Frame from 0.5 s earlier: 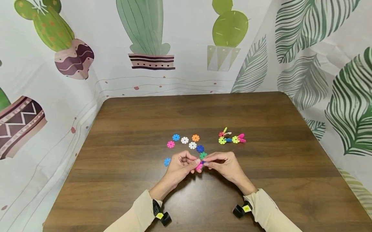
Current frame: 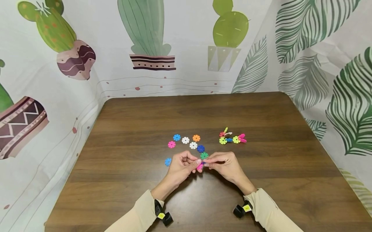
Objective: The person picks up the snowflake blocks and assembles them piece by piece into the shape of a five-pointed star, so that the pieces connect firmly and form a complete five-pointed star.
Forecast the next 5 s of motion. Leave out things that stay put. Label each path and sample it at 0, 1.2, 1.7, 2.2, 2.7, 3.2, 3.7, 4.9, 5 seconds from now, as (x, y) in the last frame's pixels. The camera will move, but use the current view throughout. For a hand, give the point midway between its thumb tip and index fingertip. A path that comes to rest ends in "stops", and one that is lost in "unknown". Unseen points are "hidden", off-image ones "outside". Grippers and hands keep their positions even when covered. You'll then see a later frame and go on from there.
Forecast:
pink snowflake block: (200, 166) (196, 159) (193, 156) (192, 152) (195, 155) (196, 157) (197, 158) (212, 147) (220, 146)
dark blue snowflake block: (203, 162) (198, 154) (196, 152) (195, 147) hidden hidden hidden (215, 142) (224, 140)
green snowflake block: (204, 155) (204, 156) (205, 155) (202, 150) (201, 151) (202, 153) (203, 154) (219, 145) (227, 142)
left hand: (201, 162) (194, 155) (192, 153) (192, 150) (194, 152) (196, 155) (197, 155) (186, 149) (181, 146)
right hand: (207, 164) (199, 154) (201, 156) (203, 151) (203, 153) (204, 155) (204, 156) (220, 146) (228, 144)

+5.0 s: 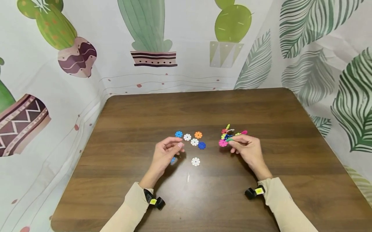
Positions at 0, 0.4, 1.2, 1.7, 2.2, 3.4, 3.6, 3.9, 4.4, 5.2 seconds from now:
pink snowflake block: (223, 143) (236, 142) stops
dark blue snowflake block: (226, 137) (240, 137) (241, 139) (241, 139) (241, 139) hidden hidden hidden hidden hidden
green snowflake block: (230, 140) (241, 140) (244, 143) hidden hidden hidden hidden hidden hidden hidden
left hand: (183, 143) (178, 140) (178, 141) (177, 141) (178, 141) (176, 139) stops
right hand: (230, 141) (243, 141) (251, 135) (245, 135) (244, 136) (244, 136) (244, 136) stops

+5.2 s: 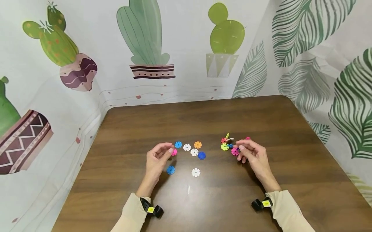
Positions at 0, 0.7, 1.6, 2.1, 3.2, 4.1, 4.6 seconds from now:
right hand: (240, 145) (241, 145) (241, 145) (240, 146) (239, 146) (238, 147) (215, 161)

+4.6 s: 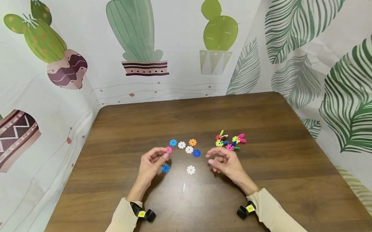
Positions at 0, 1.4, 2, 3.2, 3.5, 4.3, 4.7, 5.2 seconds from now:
light blue snowflake block: (166, 168) (162, 167) (172, 165) (166, 158) (170, 160) (177, 161) (180, 162) (181, 163)
white snowflake block: (191, 169) (190, 172) (178, 158) stops
dark blue snowflake block: (196, 153) (196, 153) (196, 153) (194, 157) (194, 156) (189, 157) (187, 159) (187, 159)
left hand: (168, 154) (168, 167) (176, 166) (171, 160) (173, 159) (178, 159) (180, 160) (181, 160)
right hand: (210, 158) (191, 172) (188, 168) (195, 157) (193, 157) (192, 157) stops

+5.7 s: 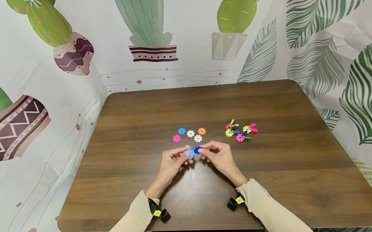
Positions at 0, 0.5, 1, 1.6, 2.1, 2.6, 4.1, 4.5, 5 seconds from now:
light blue snowflake block: (191, 153) (192, 154) (192, 155) (193, 155) (175, 142) (170, 142) (194, 153) stops
dark blue snowflake block: (197, 150) (197, 151) (196, 152) (196, 152) (179, 139) (174, 138) (196, 145) (196, 146) (198, 148)
white snowflake block: (198, 138) (198, 138) (198, 138) (198, 138) (198, 138) (197, 139) (202, 150) stops
left hand: (191, 151) (192, 151) (192, 152) (193, 152) (175, 140) (171, 139) (191, 152) (192, 153) (193, 154)
right hand: (200, 150) (200, 151) (199, 153) (199, 153) (199, 140) (197, 140) (203, 152) stops

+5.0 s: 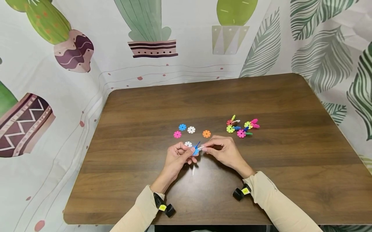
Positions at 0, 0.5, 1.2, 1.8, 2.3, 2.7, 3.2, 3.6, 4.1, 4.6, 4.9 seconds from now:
light blue snowflake block: (195, 151) (197, 152) (195, 149) (195, 147) (192, 144) (190, 144) (191, 144) (190, 145) (192, 145) (191, 146) (189, 149)
dark blue snowflake block: (198, 144) (199, 145) (198, 142) (197, 140) (194, 138) (193, 138) (197, 140) (196, 143) (197, 145) stops
white snowflake block: (201, 148) (202, 150) (200, 147) (201, 144) (198, 141) (197, 141) (198, 146) (196, 148) (197, 150) (195, 152) hidden
orange snowflake block: (206, 133) (206, 133) (206, 133) (206, 133) (209, 133) (209, 138) (207, 135) (203, 138) (202, 139) (201, 141) (198, 141)
right hand: (203, 149) (203, 151) (202, 148) (205, 142) (207, 132) (208, 139) (207, 135) (204, 141) (203, 144) stops

